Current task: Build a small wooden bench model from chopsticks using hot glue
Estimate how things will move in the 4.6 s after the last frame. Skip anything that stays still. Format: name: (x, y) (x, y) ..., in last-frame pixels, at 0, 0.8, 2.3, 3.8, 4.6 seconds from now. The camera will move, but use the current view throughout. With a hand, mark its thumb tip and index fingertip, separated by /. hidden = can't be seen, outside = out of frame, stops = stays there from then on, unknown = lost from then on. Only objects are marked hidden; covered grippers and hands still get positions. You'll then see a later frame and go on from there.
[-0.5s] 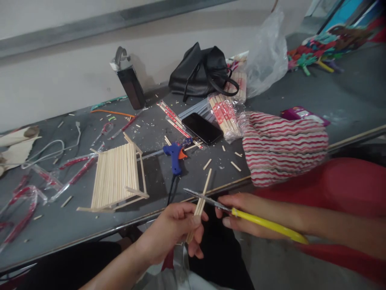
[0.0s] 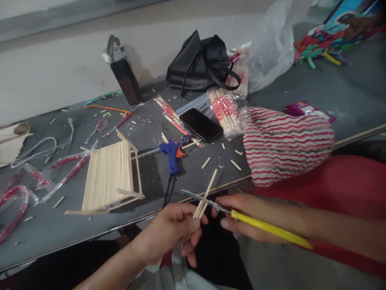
scissors with yellow and red handles: (241, 217) (242, 220) (233, 225) (174, 188) (174, 188)
small bunch of wooden chopsticks: (199, 212) (200, 209) (174, 214) (144, 227) (147, 226)
left hand: (208, 221)/(208, 225) (209, 214)/(209, 220) (180, 213)/(178, 221) (154, 232)/(151, 228) (150, 223)/(162, 228)
right hand: (226, 226)/(217, 222) (223, 228)/(222, 226) (214, 223)/(208, 211) (149, 211)/(157, 208) (148, 213)/(151, 206)

